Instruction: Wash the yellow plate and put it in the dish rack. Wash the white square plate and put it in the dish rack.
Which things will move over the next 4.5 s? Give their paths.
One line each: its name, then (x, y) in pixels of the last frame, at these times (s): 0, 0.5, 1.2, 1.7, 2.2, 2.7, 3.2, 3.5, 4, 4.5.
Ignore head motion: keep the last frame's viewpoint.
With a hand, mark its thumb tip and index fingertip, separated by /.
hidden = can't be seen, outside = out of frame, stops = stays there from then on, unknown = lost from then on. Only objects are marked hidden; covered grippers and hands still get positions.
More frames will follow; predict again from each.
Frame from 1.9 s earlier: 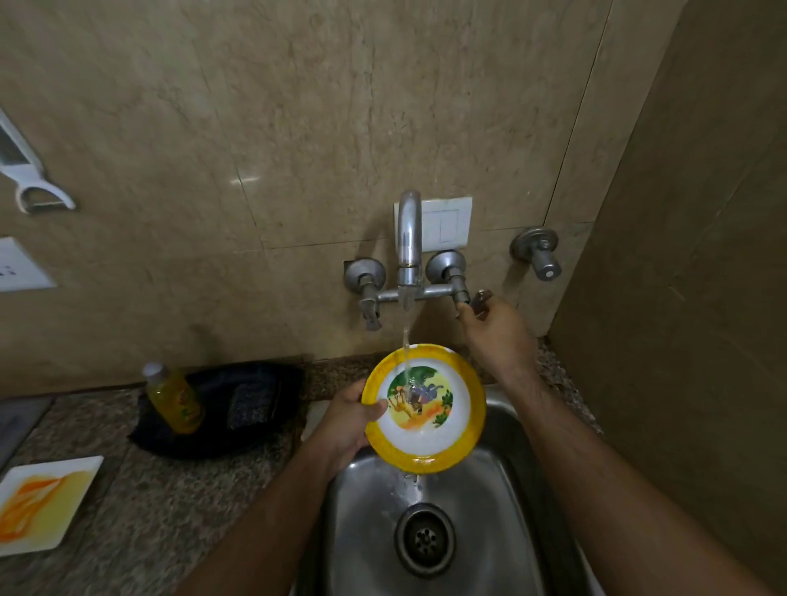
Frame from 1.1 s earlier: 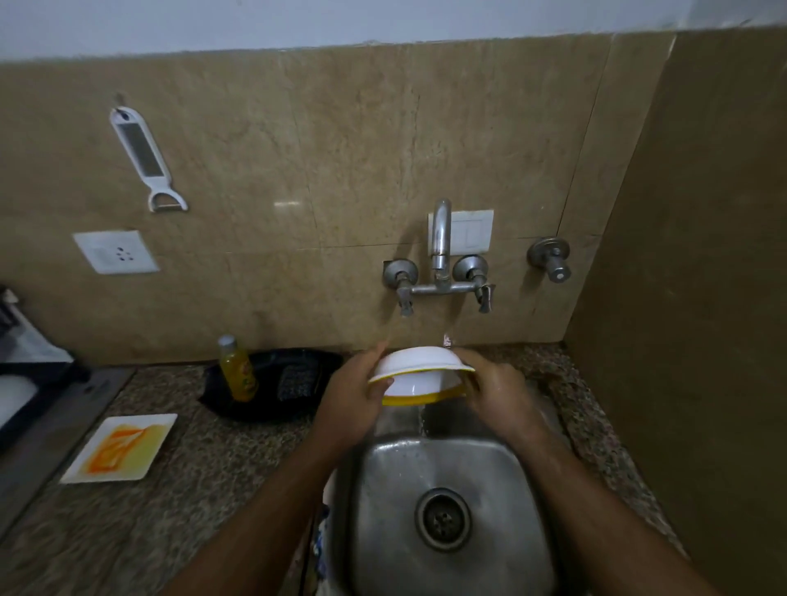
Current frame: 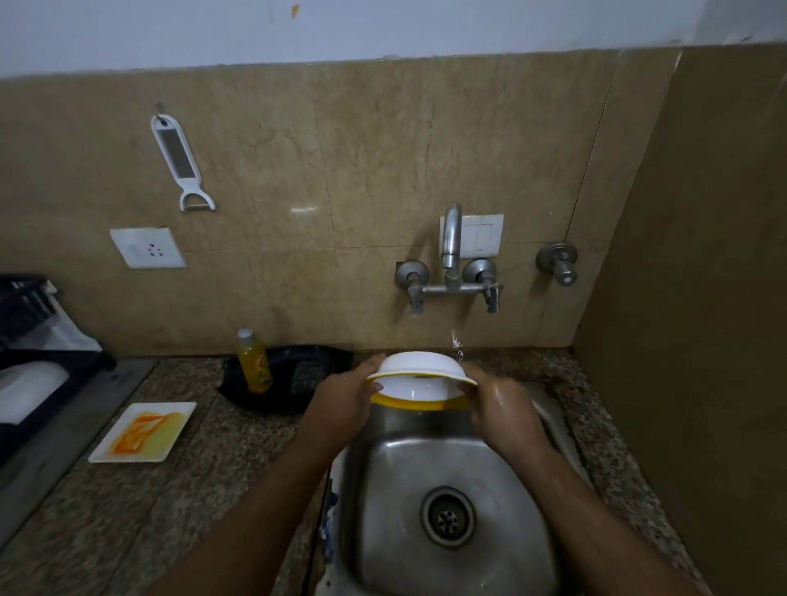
yellow-rimmed round plate: (422, 379) (422, 366) (387, 385) (157, 341) outside outside outside outside stops
left hand: (378, 378)/(379, 350) (383, 385)/(369, 346) (346, 383)/(345, 375) (75, 363)/(71, 329) outside outside outside outside outside/(7, 378) (102, 450)/(116, 442)
right hand: (474, 399)/(454, 367) (472, 376)/(463, 338) (432, 385)/(418, 361) (190, 348)/(170, 310) outside outside outside outside (122, 367)/(129, 376) (177, 426)/(183, 420)

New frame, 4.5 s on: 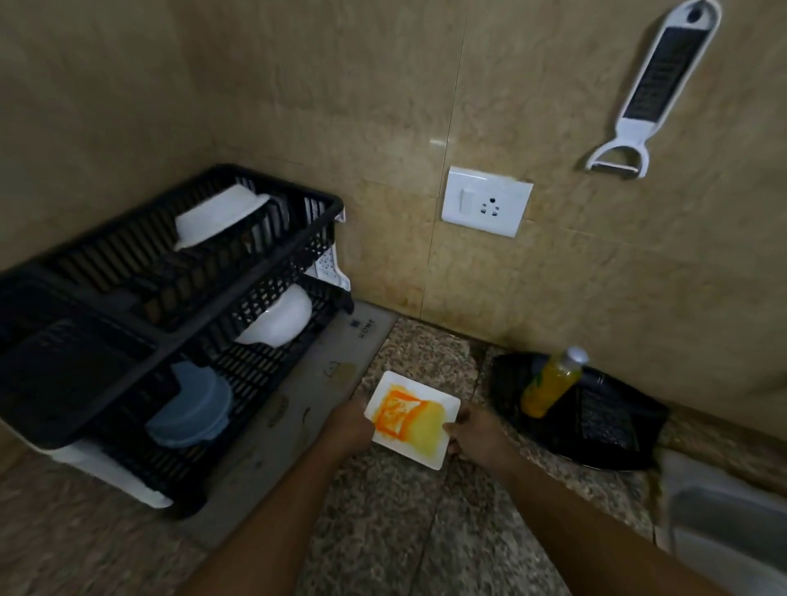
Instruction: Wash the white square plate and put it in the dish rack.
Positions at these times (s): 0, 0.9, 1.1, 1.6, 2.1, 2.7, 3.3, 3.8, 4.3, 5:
white square plate: (412, 419) (729, 553) outside outside outside outside outside outside outside outside
left hand: (367, 423)/(371, 412) (703, 550)/(700, 534) outside outside outside outside outside outside outside outside
right hand: (447, 427)/(445, 416) outside outside outside outside outside outside outside outside outside

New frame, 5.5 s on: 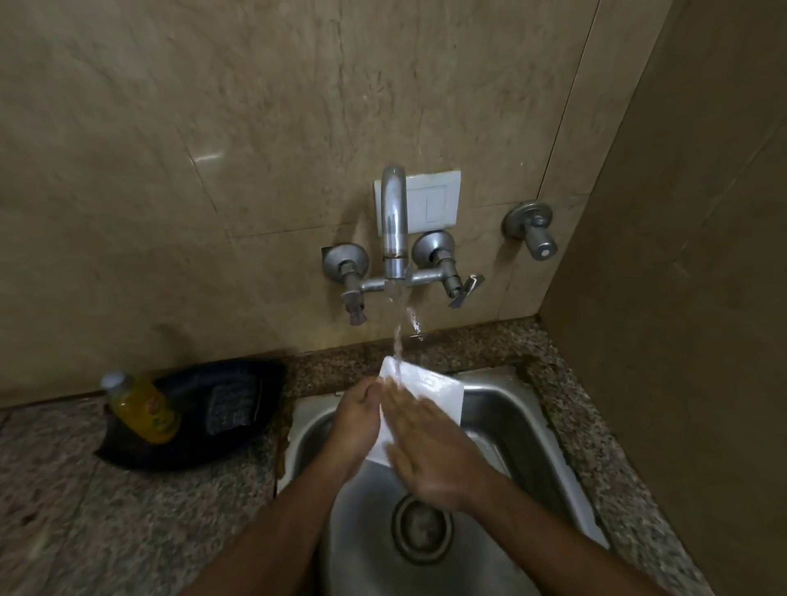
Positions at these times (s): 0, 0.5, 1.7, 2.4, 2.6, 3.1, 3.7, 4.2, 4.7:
white square plate: (418, 412) (414, 418) (403, 410) (386, 406) (387, 396) (386, 384) (383, 378) (402, 383) (433, 358)
left hand: (381, 384)/(400, 389) (381, 384)/(401, 387) (365, 382)/(382, 391) (351, 378)/(363, 396) (348, 372)/(361, 391) (347, 359)/(362, 374) (345, 349)/(360, 367) (362, 355)/(376, 370) (391, 338)/(407, 334)
right hand: (391, 435)/(391, 381) (395, 418)/(390, 367) (388, 433)/(389, 378) (390, 435)/(398, 383) (385, 426)/(394, 376) (383, 423)/(392, 372) (401, 452)/(393, 393) (423, 461)/(411, 397) (422, 442)/(401, 372)

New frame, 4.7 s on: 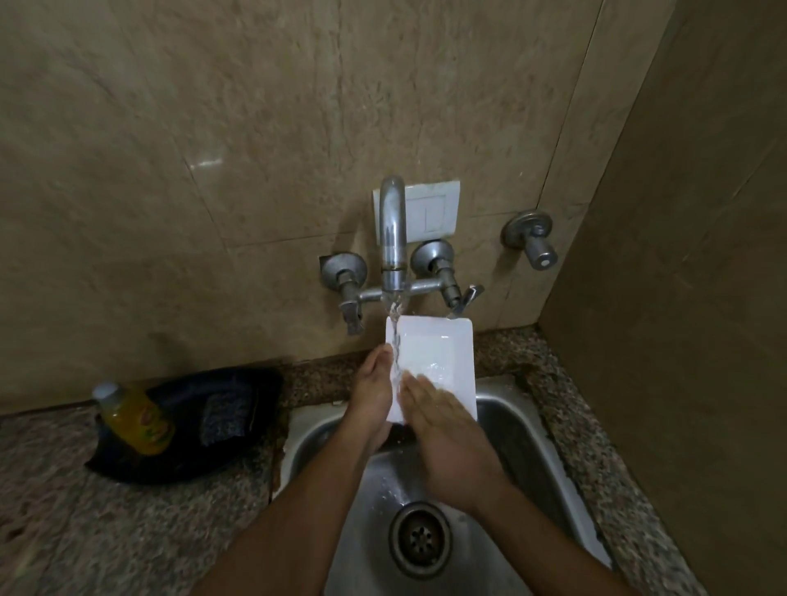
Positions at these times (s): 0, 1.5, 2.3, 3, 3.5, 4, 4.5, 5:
white square plate: (432, 369) (427, 415) (405, 404) (403, 424) (431, 391) (400, 410) stops
left hand: (389, 348)/(405, 343) (387, 385)/(403, 386) (363, 379)/(378, 388) (366, 390)/(377, 388) (377, 367)/(401, 384) (376, 378)/(387, 375) (366, 375)/(375, 373) (371, 377)/(384, 372)
right hand: (420, 455)/(399, 383) (405, 424)/(408, 375) (384, 444)/(382, 388) (452, 407)/(453, 376) (454, 406)/(450, 388) (418, 460)/(416, 389) (383, 438)/(389, 381) (401, 385)/(401, 343)

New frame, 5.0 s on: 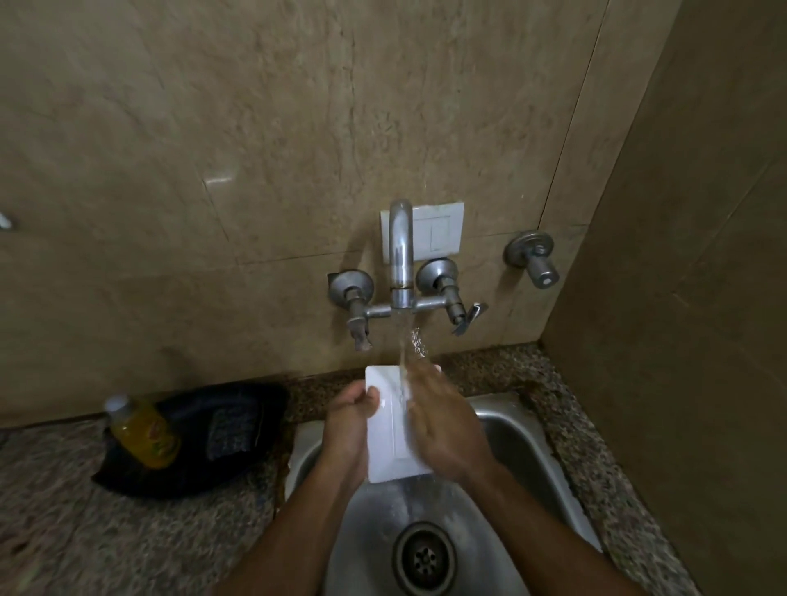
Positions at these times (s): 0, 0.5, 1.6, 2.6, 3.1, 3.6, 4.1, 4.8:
white square plate: (402, 421) (406, 429) (422, 410) (382, 395) (380, 429) (403, 409) (400, 435) (415, 435)
left hand: (378, 393)/(390, 387) (388, 398)/(403, 391) (390, 385)/(403, 379) (348, 384)/(357, 386) (348, 409)/(357, 401) (372, 386)/(381, 384) (367, 418)/(375, 413) (371, 441)/(377, 392)
right hand: (407, 401)/(407, 359) (416, 416)/(424, 370) (457, 403)/(443, 390) (422, 397)/(408, 380) (416, 425)/(421, 381) (390, 455)/(394, 394) (451, 419)/(447, 392) (447, 456)/(437, 421)

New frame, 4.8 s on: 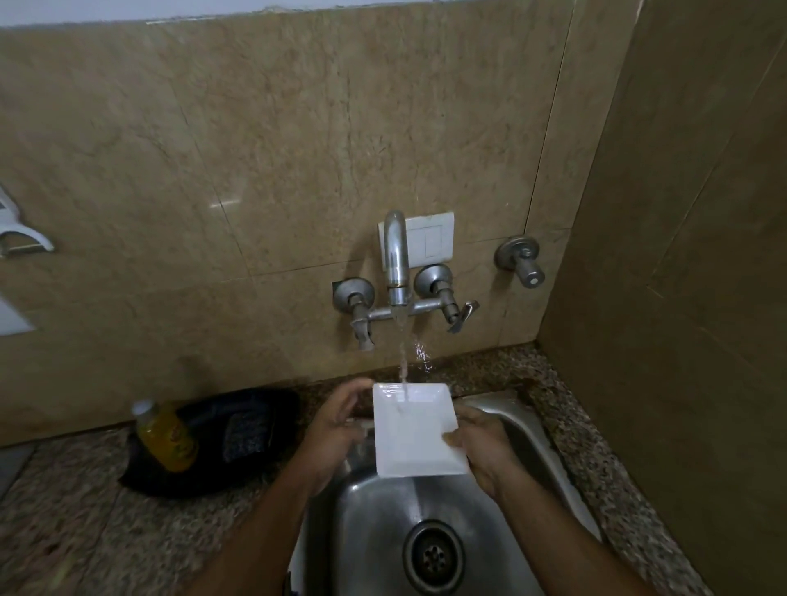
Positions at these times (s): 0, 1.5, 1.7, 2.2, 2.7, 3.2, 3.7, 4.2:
white square plate: (418, 429) (401, 418) (383, 422) (359, 419) (357, 425) (377, 467) (381, 449) (381, 463)
left hand: (377, 434)/(380, 388) (368, 417)/(374, 386) (344, 422)/(349, 392) (303, 430)/(304, 420) (291, 428)/(290, 424) (322, 479)/(317, 467) (310, 473)/(315, 439) (328, 461)/(317, 460)
right hand: (448, 447)/(438, 415) (448, 336)/(450, 327) (415, 418)/(410, 396) (404, 421)/(401, 392) (411, 442)/(407, 416) (428, 468)/(420, 454) (445, 462)/(436, 439) (428, 461)/(425, 438)

